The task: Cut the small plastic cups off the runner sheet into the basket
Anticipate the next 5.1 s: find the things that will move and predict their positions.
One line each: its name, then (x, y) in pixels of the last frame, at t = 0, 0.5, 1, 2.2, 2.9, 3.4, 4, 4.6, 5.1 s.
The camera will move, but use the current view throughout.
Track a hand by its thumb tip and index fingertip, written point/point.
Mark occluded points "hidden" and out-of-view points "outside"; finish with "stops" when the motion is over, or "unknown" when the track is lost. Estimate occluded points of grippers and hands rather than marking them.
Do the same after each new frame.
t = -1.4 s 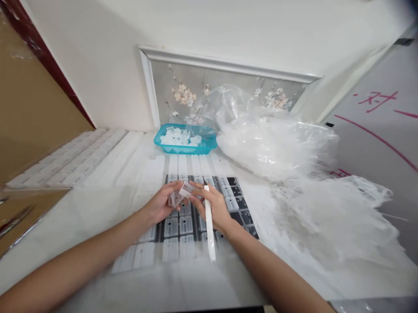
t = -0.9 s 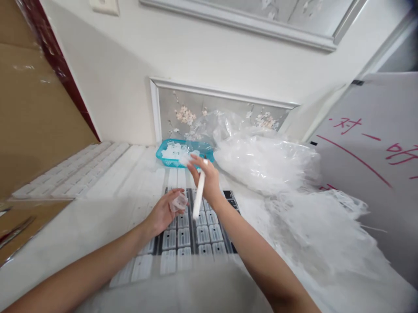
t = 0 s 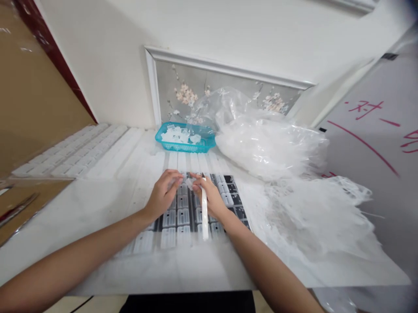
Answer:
white craft knife: (204, 210) (204, 210) (202, 213) (210, 218) (215, 202) (202, 221) (210, 212) (249, 204) (276, 218)
small clear plastic cup: (189, 183) hidden hidden (197, 189) (201, 183) (188, 188) (191, 182) hidden hidden
small clear plastic cup: hidden hidden hidden hidden hidden (176, 218) (180, 215) (184, 146) hidden
left hand: (182, 180)/(186, 178) (190, 192)/(192, 190) (188, 190)/(191, 190) (184, 179)/(183, 181) (181, 175)/(185, 181) (183, 179)/(187, 180) (179, 223)/(177, 226) (186, 151)/(185, 153) (224, 189)/(230, 186)
right hand: (194, 186)/(190, 188) (194, 188)/(191, 191) (194, 190)/(190, 193) (203, 188)/(198, 192) (209, 177)/(204, 182) (192, 194)/(191, 196) (199, 184)/(194, 186) (231, 175)/(223, 171) (245, 201)/(251, 211)

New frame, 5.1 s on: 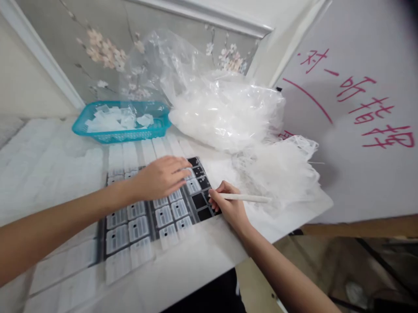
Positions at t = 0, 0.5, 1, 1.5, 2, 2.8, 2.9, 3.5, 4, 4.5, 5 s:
white craft knife: (242, 197) (233, 196) (227, 191) (222, 162) (224, 163) (221, 172) (221, 172) (226, 165) (218, 167) (215, 166) (224, 163)
small clear plastic cup: hidden hidden (185, 169) (177, 165) (188, 170) (176, 161) (175, 160) (165, 153) stops
small clear plastic cup: hidden hidden hidden hidden hidden hidden hidden (185, 160) (180, 153) (175, 146) (170, 139)
left hand: (183, 181)/(190, 174) (201, 195)/(204, 194) (182, 160)/(180, 161) (190, 154)/(188, 157) (192, 170)/(197, 170) (193, 176)/(197, 176) (192, 177)/(194, 179) (169, 138)/(167, 138) (189, 166)/(191, 161) (189, 165)/(191, 167) (166, 136)/(165, 137)
right hand: (209, 188)/(217, 196) (206, 189)/(213, 196) (206, 192)/(212, 194) (201, 171)/(208, 172) (201, 172)/(209, 172) (202, 175)/(209, 176) (202, 176)/(210, 176) (201, 165)/(205, 168) (197, 166)/(199, 168) (197, 166)/(200, 171) (204, 147)/(198, 147)

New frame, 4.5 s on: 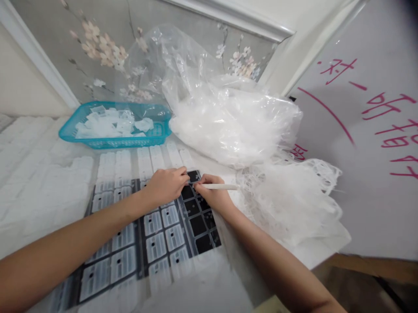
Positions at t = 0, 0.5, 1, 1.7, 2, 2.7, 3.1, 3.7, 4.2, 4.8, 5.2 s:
white craft knife: (217, 186) (229, 187) (201, 199) (202, 201) (204, 200) (204, 201) (204, 201) (213, 196) (229, 173) (220, 175) (218, 176)
small clear plastic cup: (159, 167) (158, 167) (168, 184) (169, 182) (172, 182) (182, 181) (181, 175) (129, 125) (142, 121) hidden hidden
small clear plastic cup: (173, 162) (168, 153) (183, 173) (183, 175) (187, 175) (190, 173) (189, 170) (136, 119) hidden hidden hidden
left hand: (188, 182)/(189, 183) (163, 148)/(163, 149) (180, 164)/(184, 165) (180, 167)/(183, 162) (178, 161)/(182, 165) (155, 156)/(188, 160) (163, 161)/(186, 156) (141, 132)/(129, 116) (157, 148)/(152, 127) (193, 169)/(199, 166) (153, 126)/(156, 131)
right hand: (196, 184)/(199, 189) (207, 166)/(199, 164) (183, 184)/(183, 180) (181, 188)/(181, 182) (187, 183)/(186, 183) (190, 181)/(188, 180) (187, 184)/(185, 178) (205, 171)/(204, 156) (206, 168)/(209, 172) (203, 172)/(204, 175) (202, 172)/(204, 176)

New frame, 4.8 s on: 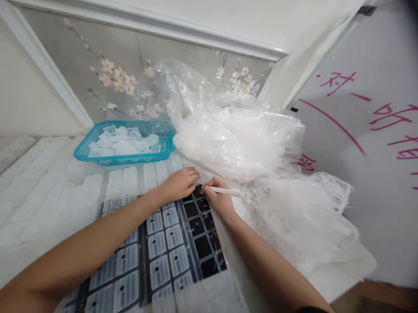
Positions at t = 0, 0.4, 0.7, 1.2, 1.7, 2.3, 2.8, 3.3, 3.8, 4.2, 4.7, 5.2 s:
white craft knife: (223, 190) (222, 191) (215, 195) (214, 193) (222, 202) (218, 209) (216, 209) (215, 210) (217, 207) (219, 205) (223, 201) (234, 186)
small clear plastic cup: hidden (155, 150) (177, 174) (184, 184) (169, 165) (188, 179) (196, 186) (199, 184) (200, 181) (184, 158) hidden hidden
small clear plastic cup: hidden hidden hidden hidden (182, 164) (205, 178) (204, 178) (203, 181) (204, 177) (188, 156) hidden hidden
left hand: (197, 184)/(202, 180) (158, 144)/(161, 149) (189, 181)/(184, 177) (184, 187)/(190, 184) (180, 157)/(171, 159) (186, 165)/(193, 172) (193, 171)/(206, 179) (196, 174)/(206, 178) (199, 176)/(202, 175) (180, 158)/(183, 152) (189, 180)/(189, 164) (196, 204)/(192, 176)
right hand: (207, 187)/(208, 190) (206, 186)/(207, 191) (197, 189)/(198, 193) (197, 189)/(198, 193) (206, 183)/(202, 178) (204, 186)/(201, 184) (203, 187)/(200, 184) (198, 190)/(197, 188) (202, 187)/(200, 187) (204, 185)/(207, 186) (213, 177)/(206, 179) (213, 180)/(215, 182)

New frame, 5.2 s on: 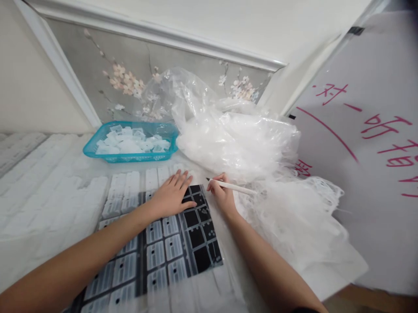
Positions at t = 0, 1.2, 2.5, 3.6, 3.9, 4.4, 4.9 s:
white craft knife: (233, 187) (221, 186) (213, 188) (212, 190) (209, 190) (207, 187) (221, 190)
small clear plastic cup: hidden hidden (165, 148) (181, 173) (183, 174) (183, 180) (146, 148)
left hand: (196, 203)/(193, 176) (193, 168)/(195, 171) (164, 145)/(170, 150) (185, 176)/(187, 168) (185, 177)/(185, 171) (184, 179)/(189, 177) (146, 116)/(153, 120)
right hand: (213, 181)/(215, 183) (205, 184)/(207, 187) (195, 186)/(198, 190) (196, 183)/(197, 187) (193, 183)/(194, 187) (192, 182)/(194, 186) (204, 167)/(197, 167)

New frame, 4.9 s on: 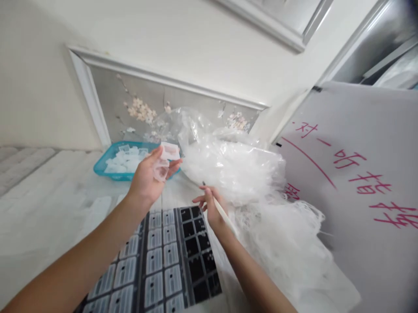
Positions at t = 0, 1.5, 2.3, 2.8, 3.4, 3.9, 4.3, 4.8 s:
white craft knife: (221, 210) (203, 205) (194, 200) (198, 196) (191, 196) (169, 208) (165, 202) outside
translucent plastic runner sheet: (137, 250) (137, 250) (137, 250) (137, 250) (137, 250) (128, 253) (130, 252) (126, 265)
small clear plastic cup: (161, 170) (171, 183) (178, 172) hidden hidden hidden hidden hidden
small clear plastic cup: (170, 151) (187, 166) (186, 167) hidden hidden hidden hidden hidden
left hand: (165, 145)/(168, 147) (161, 144)/(190, 158) (184, 159)/(189, 158) unknown
right hand: (207, 188)/(199, 187) (189, 177)/(186, 176) (184, 176)/(177, 176) (189, 173)/(187, 161) (176, 180)/(175, 171) (170, 204)/(169, 196) (169, 195)/(169, 188) outside

